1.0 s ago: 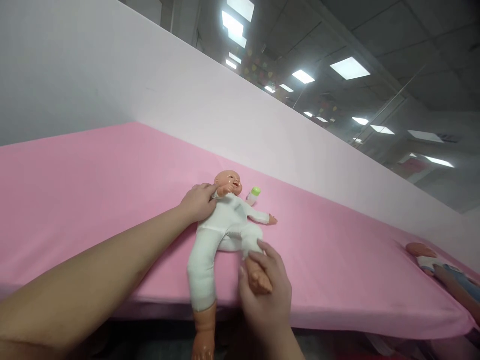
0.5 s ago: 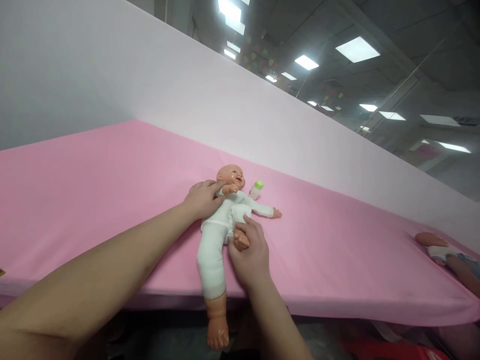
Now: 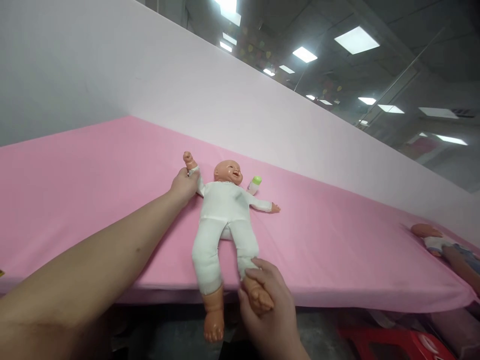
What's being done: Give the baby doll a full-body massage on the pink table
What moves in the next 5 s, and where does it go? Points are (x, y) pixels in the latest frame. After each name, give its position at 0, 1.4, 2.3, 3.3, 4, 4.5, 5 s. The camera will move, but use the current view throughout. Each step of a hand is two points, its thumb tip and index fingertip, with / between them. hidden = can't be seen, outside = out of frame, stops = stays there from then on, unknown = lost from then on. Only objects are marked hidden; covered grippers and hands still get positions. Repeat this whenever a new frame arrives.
left hand: (197, 171)/(195, 175) (218, 186)/(218, 170) (211, 179)/(209, 171) (205, 174)/(204, 176) (217, 186)/(219, 176) (219, 191)/(225, 180) (210, 175)/(209, 168)
right hand: (248, 289)/(248, 273) (243, 242)/(247, 228) (247, 290)/(251, 271) (245, 274)/(247, 258) (251, 275)/(251, 260) (236, 236)/(241, 221) (249, 284)/(253, 262)

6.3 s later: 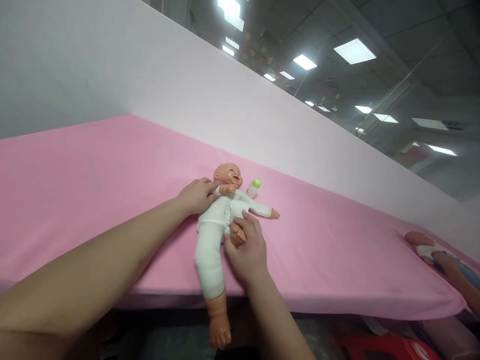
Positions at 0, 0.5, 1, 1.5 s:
right hand: (230, 235)/(234, 219) (242, 270)/(245, 253) (242, 307)/(242, 283) (239, 242)/(244, 227)

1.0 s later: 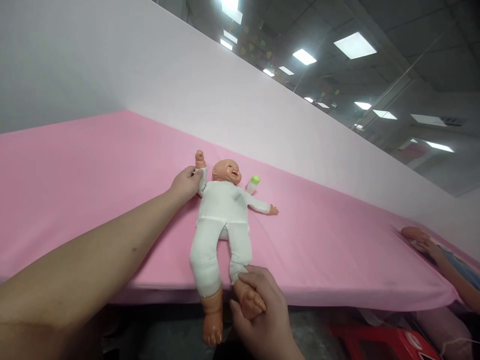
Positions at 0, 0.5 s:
left hand: (202, 170)/(202, 176) (222, 191)/(224, 181)
right hand: (241, 301)/(240, 277) (237, 237)/(242, 223)

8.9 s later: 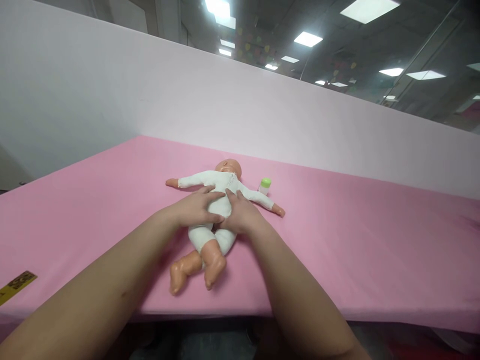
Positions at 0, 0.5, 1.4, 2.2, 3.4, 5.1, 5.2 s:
baby doll with white cloth body: (220, 200) (224, 201) (229, 201) (229, 200) (230, 201) (230, 216) (231, 216)
left hand: (223, 221)/(226, 198) (214, 228)/(226, 193) (225, 199)/(229, 198) (222, 219)/(223, 224) (229, 224)/(227, 221) unknown

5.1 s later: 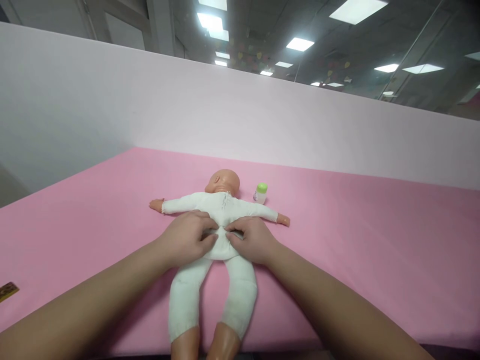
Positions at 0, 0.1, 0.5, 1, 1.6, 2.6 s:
right hand: (230, 234)/(223, 234) (231, 232)/(224, 233) (234, 223)/(227, 218) (234, 229)/(229, 229) (231, 231)/(223, 220) (240, 218)/(239, 204)

